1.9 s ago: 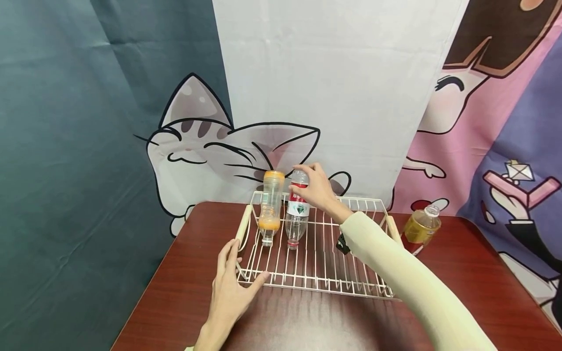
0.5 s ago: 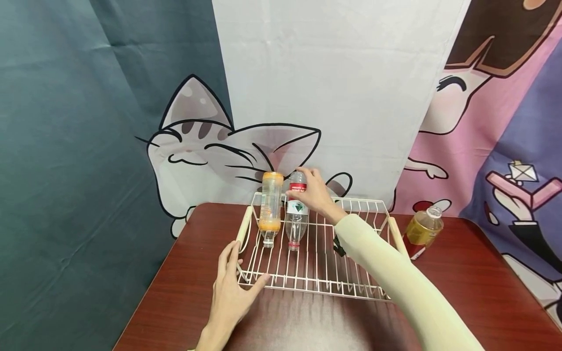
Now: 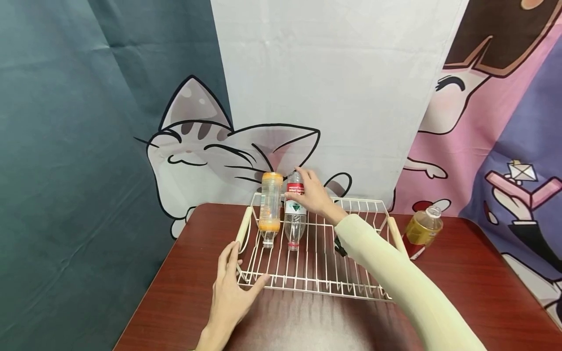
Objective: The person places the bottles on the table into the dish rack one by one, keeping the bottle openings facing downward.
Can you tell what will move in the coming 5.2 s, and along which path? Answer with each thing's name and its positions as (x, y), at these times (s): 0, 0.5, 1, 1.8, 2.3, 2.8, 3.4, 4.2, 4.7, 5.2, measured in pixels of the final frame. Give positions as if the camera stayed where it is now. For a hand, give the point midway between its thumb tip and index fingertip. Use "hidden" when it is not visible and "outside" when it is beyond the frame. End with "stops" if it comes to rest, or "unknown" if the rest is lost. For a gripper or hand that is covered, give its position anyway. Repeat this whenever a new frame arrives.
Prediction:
right hand: (290, 180) (290, 180) (293, 173) (306, 173) (322, 193) (339, 208) (394, 217) (459, 222) (454, 224) (430, 231)

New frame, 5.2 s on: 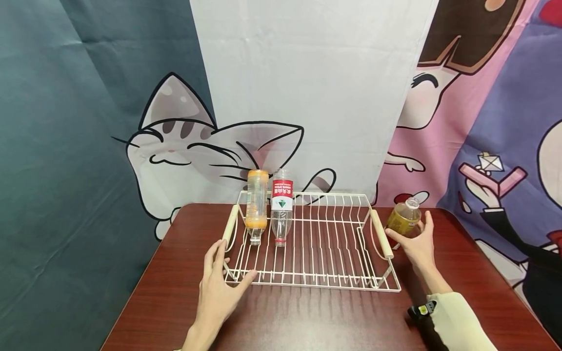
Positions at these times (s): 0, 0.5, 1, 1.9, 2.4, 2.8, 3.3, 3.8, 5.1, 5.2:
bottle with yellow and red label: (402, 222) (402, 223) (409, 225) (420, 227) (423, 226) (416, 227) (403, 232) (380, 238) (337, 263) (337, 262)
left hand: (237, 256) (237, 256) (237, 256) (238, 255) (235, 252) (235, 251) (243, 250) (278, 250) (326, 261) (325, 261)
right hand: (410, 222) (401, 226) (409, 229) (417, 230) (419, 230) (416, 232) (403, 234) (387, 240) (345, 262) (343, 262)

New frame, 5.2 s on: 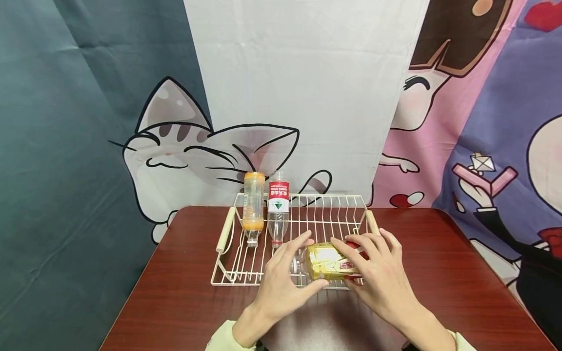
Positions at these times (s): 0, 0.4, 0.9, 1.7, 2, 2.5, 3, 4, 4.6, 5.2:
bottle with yellow and red label: (330, 261) (326, 262) (326, 255) (327, 253) (327, 255) (324, 255) (324, 246) (335, 213) (332, 195) (323, 190)
left hand: (320, 261) (315, 261) (306, 257) (305, 256) (305, 258) (303, 262) (277, 260) (235, 259) stops
right hand: (338, 262) (336, 262) (347, 244) (362, 232) (359, 234) (353, 231) (348, 223) (359, 191) (349, 173) (328, 168)

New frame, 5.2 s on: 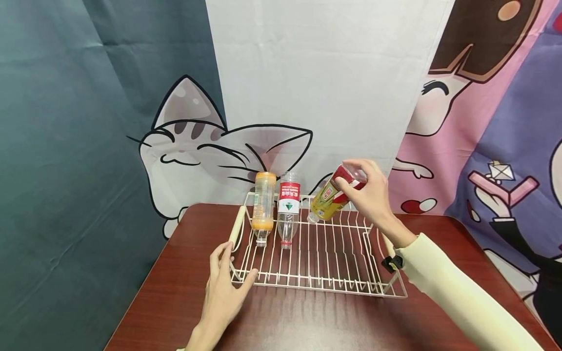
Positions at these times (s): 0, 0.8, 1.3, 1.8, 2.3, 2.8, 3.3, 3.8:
bottle with yellow and red label: (335, 193) (325, 202) (320, 213) (317, 217) stops
right hand: (341, 171) (324, 178) (314, 190) (310, 193) (307, 190) (304, 189) (303, 188) (304, 185)

